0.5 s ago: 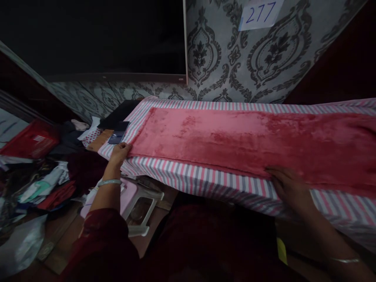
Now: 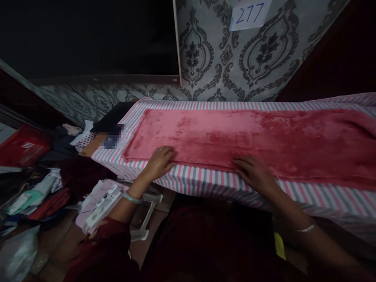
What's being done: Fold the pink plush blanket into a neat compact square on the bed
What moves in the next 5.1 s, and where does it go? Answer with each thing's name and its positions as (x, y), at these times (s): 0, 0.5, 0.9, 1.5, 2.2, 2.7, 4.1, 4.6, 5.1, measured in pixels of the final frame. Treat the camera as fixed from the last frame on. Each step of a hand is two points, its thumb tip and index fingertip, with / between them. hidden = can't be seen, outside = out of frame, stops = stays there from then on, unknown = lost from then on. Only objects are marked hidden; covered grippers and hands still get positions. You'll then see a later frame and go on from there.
pink plush blanket: (256, 143) (256, 142) (255, 143) (248, 142) (246, 144) (245, 145) (239, 146) (243, 148) (247, 142)
left hand: (173, 161)/(175, 154) (174, 156)/(177, 158) (172, 154)/(173, 153) (162, 146)/(159, 141) (162, 115)/(158, 111) (161, 116)/(155, 112) (152, 115)/(151, 111) (153, 113)/(146, 109) (212, 142)/(210, 128)
right hand: (236, 169)/(230, 162) (242, 165)/(231, 162) (240, 167)/(234, 162) (238, 158)/(234, 149) (247, 120)/(250, 114) (248, 121)/(251, 115) unknown

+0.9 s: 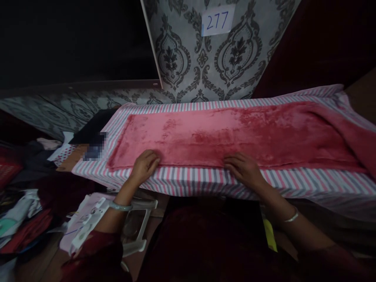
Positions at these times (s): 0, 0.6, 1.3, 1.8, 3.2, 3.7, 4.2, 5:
pink plush blanket: (235, 139) (230, 139) (230, 141) (229, 142) (225, 143) (228, 145) (230, 139) (227, 140)
left hand: (159, 158)/(161, 157) (149, 151)/(146, 146) (147, 120)/(143, 117) (147, 121)/(140, 117) (137, 121)/(136, 117) (138, 119)/(131, 115) (198, 142)/(195, 129) (125, 151)/(118, 146)
right hand: (225, 163)/(219, 159) (223, 155)/(220, 147) (229, 118)/(231, 112) (230, 119)/(232, 113) unknown

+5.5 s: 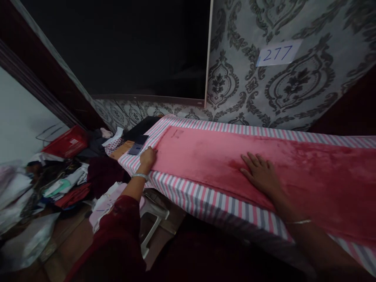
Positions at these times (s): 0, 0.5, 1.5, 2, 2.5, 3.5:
pink plush blanket: (276, 174) (272, 173) (278, 172) (274, 173) (279, 173) (289, 176)
right hand: (242, 168)/(242, 156) (240, 167)/(241, 155) (252, 164)/(254, 153) stops

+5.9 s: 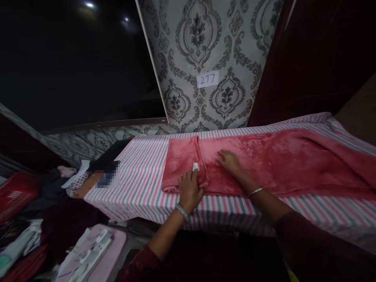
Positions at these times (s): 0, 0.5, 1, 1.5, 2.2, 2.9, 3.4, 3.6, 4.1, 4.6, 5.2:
pink plush blanket: (250, 163) (246, 162) (246, 162) (246, 162) (255, 163) (244, 164) (217, 160) (200, 150) (203, 170) (207, 167) (211, 166)
left hand: (201, 185)/(199, 171) (197, 188)/(202, 180) (199, 191)/(204, 180) (205, 186)/(213, 179) (221, 190)/(224, 185) (182, 181)/(176, 171) (173, 182)/(169, 160) (141, 169)/(134, 152) (135, 181)/(132, 178) (137, 179)/(132, 175) (169, 187)/(171, 180)
right hand: (216, 158)/(215, 152) (196, 146)/(196, 149) (199, 144)/(200, 145) (202, 137)/(203, 140) (210, 143)/(213, 143) (203, 147)/(202, 144) (206, 128)/(209, 128) (187, 116)/(191, 115) (172, 148)/(174, 145) (185, 141)/(185, 139) (182, 144)/(180, 143)

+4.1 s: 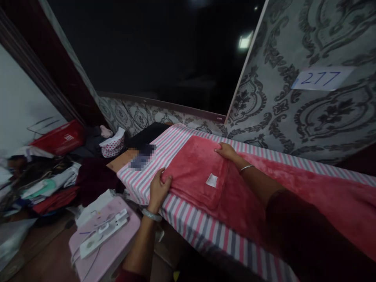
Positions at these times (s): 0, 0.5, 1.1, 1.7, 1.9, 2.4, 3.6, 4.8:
pink plush blanket: (258, 200) (275, 204) (275, 202) (275, 202) (275, 202) (277, 203) (295, 206) (286, 202)
left hand: (170, 176)/(166, 170) (175, 178)/(170, 169) (211, 204)/(215, 196) (213, 203)/(215, 198) (215, 201)/(217, 199) (221, 206)/(222, 202) (218, 194)/(220, 185) (189, 180)/(185, 168)
right hand: (215, 151)/(217, 148) (238, 149)/(237, 146) (231, 151)/(228, 148) (233, 149)/(226, 141) (234, 147)/(226, 144) (236, 143)/(231, 141) (225, 165)/(221, 158) (208, 173)/(208, 162)

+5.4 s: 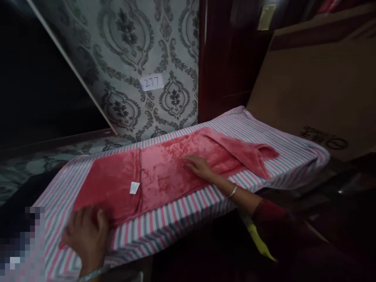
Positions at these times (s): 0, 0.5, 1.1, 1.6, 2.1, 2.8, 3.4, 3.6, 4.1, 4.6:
pink plush blanket: (170, 168) (168, 167) (165, 164) (164, 166) (163, 166) (163, 167) (178, 164) (178, 165) (179, 159) (177, 161)
left hand: (104, 207)/(100, 200) (188, 171)/(188, 161) (184, 162)/(181, 154) (185, 162)/(182, 154) (184, 163)/(182, 154) (184, 163)/(182, 154) (183, 165)/(181, 156) (181, 166)/(180, 157) (182, 163)/(180, 155) (207, 177)/(205, 171)
right hand: (188, 164)/(182, 158) (256, 153)/(254, 153) (228, 166)/(226, 163) (228, 162)/(224, 161) (222, 144)/(216, 143) (214, 148)/(208, 144) (235, 106)/(229, 106) (229, 116)/(225, 114) (248, 128)/(246, 127) (257, 134)/(261, 137)

